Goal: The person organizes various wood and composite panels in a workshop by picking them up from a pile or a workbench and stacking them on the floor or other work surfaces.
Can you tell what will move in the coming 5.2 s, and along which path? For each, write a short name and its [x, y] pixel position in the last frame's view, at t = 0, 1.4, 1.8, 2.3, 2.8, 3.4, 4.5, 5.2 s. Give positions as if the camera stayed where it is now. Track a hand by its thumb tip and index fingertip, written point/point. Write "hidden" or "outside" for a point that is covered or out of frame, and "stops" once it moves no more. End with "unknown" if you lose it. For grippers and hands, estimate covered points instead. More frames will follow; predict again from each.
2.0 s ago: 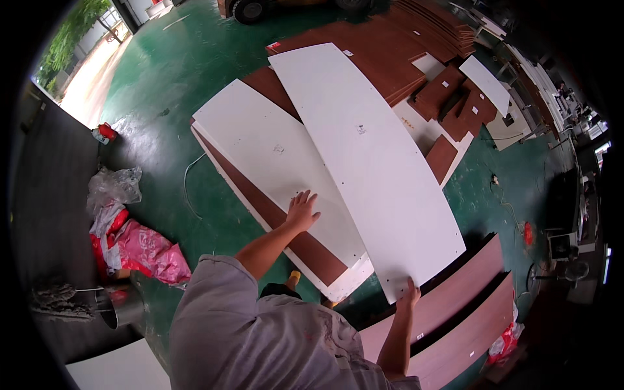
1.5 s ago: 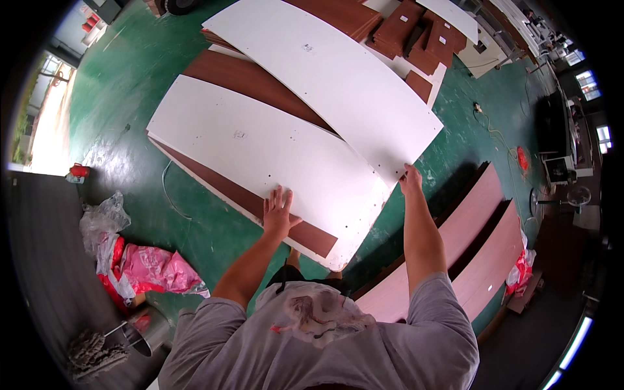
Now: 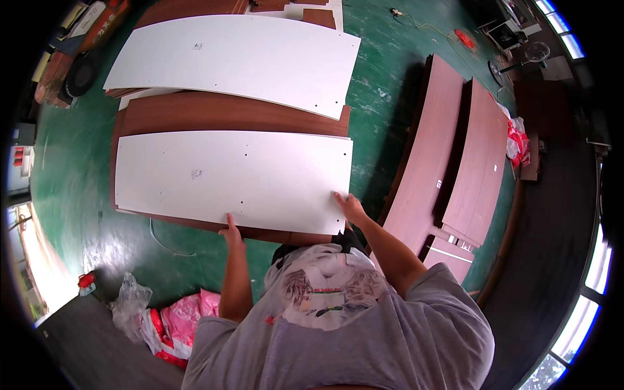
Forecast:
bunch of shorter white panels: [232, 177] [416, 192] [448, 199] [455, 181] [461, 164] [457, 161] [452, 139] [367, 103]
left hand: [229, 214]/[224, 229] [380, 142]/[386, 141] [450, 135]/[448, 145] [461, 136]/[454, 142] [465, 140]/[456, 142] [459, 148]/[452, 150] [453, 154]/[447, 147] [340, 124]/[338, 127]
right hand: [338, 194]/[348, 201] [449, 288]/[435, 287] [435, 307]/[427, 298] [453, 255]/[440, 252] [461, 220]/[453, 216] [453, 216]/[445, 213] [475, 251]/[465, 253] [483, 166]/[473, 169]

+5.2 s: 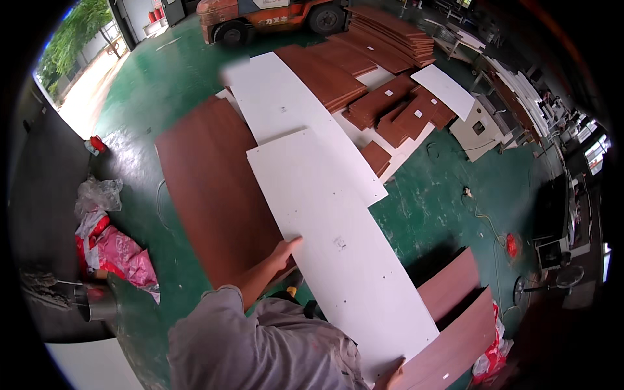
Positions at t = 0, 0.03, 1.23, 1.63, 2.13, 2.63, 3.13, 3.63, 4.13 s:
long white panel: [288, 115] [288, 115] [288, 115] [288, 115] [331, 245] [327, 253] [339, 207] [339, 203] [350, 205]
bunch of shorter white panels: [333, 239] [325, 231] [278, 118] [286, 121] [282, 143] [278, 142] [296, 113] [293, 120] [305, 128]
left hand: [304, 239]/[305, 241] [301, 229]/[302, 232] [291, 208]/[289, 224] [292, 203]/[288, 220] [283, 231]/[280, 244] [283, 239]/[279, 248] [299, 195]/[304, 206] [307, 197]/[311, 212] [300, 187]/[307, 197]
right hand: [409, 358]/[399, 355] [407, 350]/[398, 347] [402, 284]/[404, 287] [406, 240]/[404, 244] [369, 222]/[366, 228] [376, 219]/[368, 223] [386, 172]/[380, 177] [381, 197]/[379, 200] [409, 237]/[408, 238]

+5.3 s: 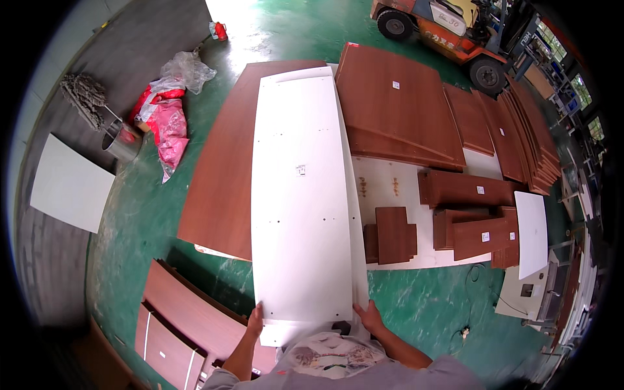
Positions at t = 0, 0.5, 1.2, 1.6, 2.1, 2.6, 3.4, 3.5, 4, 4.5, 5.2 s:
long white panel: [293, 333] [244, 298] [283, 131] stops
bunch of shorter white panels: [300, 195] [252, 158] [252, 147] [252, 162] [253, 151] [248, 154] [241, 141] stops
wide brown panels with red corner sticker: [396, 99] [396, 99] [396, 99] [396, 99] [396, 99] [396, 99] [396, 99] [396, 99] [396, 99] [393, 107] [397, 117]
left hand: [259, 303]/[269, 304] [200, 251]/[207, 255] [227, 238]/[210, 221] [223, 256]/[210, 236] [221, 242]/[209, 221] [212, 240]/[204, 217] [269, 244]/[248, 231] [280, 242]/[261, 227] [326, 148]/[313, 135] [338, 117]/[316, 114] [351, 139]/[330, 136]
right hand: [357, 305]/[367, 299] [291, 275]/[306, 276] [259, 234]/[280, 227] [258, 259]/[272, 251] [260, 243]/[267, 235] [297, 269]/[301, 271] [364, 333]/[365, 333] [375, 330]/[375, 330] [426, 268]/[426, 264] [445, 146]/[459, 144] [454, 153]/[460, 157]

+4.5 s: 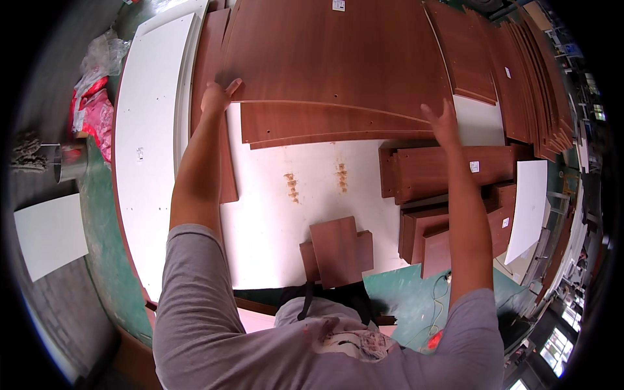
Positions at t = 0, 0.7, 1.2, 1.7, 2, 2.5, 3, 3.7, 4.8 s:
wide brown panels with red corner sticker: [336, 39] [346, 52] [345, 57] [339, 49] [344, 45] [372, 113] [368, 188] [379, 172] [516, 240]
left hand: [243, 82]/[214, 86] [265, 116]/[234, 118] [259, 125]/[231, 127] [241, 129]/[232, 146] [247, 121]/[244, 146] [241, 227]/[244, 255] [246, 268]/[245, 270] [284, 82]/[285, 98] [570, 213]/[546, 190]
right hand: [424, 109]/[448, 101] [438, 106]/[447, 108] [436, 116]/[449, 119] [443, 119]/[447, 131] [446, 113]/[451, 121] [482, 198]/[479, 204] [459, 265]/[453, 274] [451, 265]/[437, 276] [478, 340]/[466, 336]

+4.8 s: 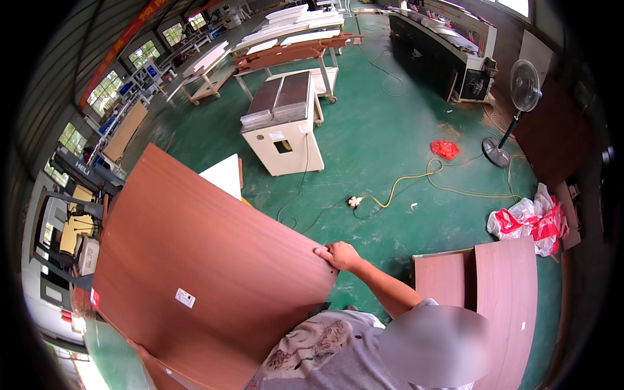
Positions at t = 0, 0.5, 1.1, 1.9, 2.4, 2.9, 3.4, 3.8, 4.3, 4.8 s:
wide brown panels with red corner sticker: [200, 278] [281, 143] [331, 85] [307, 94] [307, 94] [307, 89] [305, 98] [303, 107] stops
left hand: [128, 333]/[142, 328] [185, 157]/[195, 167] [257, 72]/[257, 88] [260, 94]/[259, 108] [271, 107]/[272, 122] [303, 109]/[313, 121] [333, 106]/[340, 116] [333, 118]/[340, 128] [337, 110]/[342, 115] [336, 112]/[344, 118]
right hand: [319, 251]/[333, 257] [396, 148]/[402, 161] [414, 96]/[418, 108] [362, 62]/[369, 68] [343, 55]/[351, 58] [333, 52]/[339, 55] [336, 66]/[341, 69] [334, 71]/[340, 74] [330, 75]/[330, 78] [329, 74]/[328, 77]

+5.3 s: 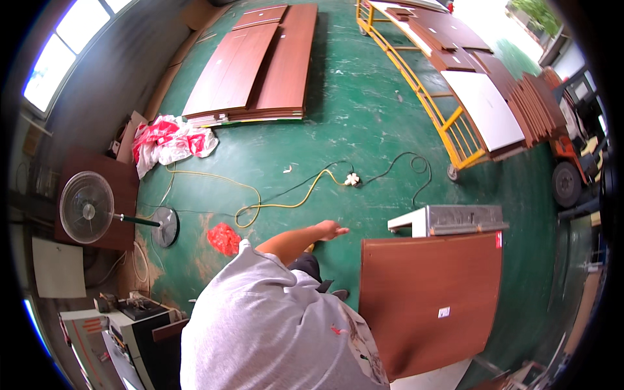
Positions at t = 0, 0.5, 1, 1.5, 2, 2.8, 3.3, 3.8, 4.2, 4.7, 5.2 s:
left hand: [351, 232]/[339, 235] [245, 195]/[240, 208] [270, 147]/[269, 157] [298, 92]/[297, 101] [304, 59]/[304, 64] [301, 24]/[301, 28] [302, 11]/[303, 15] [301, 24]/[298, 29] [302, 22]/[302, 27] [313, 56]/[313, 61] [285, 85]/[288, 91]
right hand: [389, 354]/[395, 355] [421, 272]/[435, 276] [411, 202]/[426, 208] [397, 102]/[396, 108] [363, 41]/[363, 46] [358, 24]/[358, 26] [362, 15]/[363, 19] [343, 17]/[345, 16] [330, 19]/[332, 20] [351, 35]/[354, 36] [320, 55]/[325, 57]

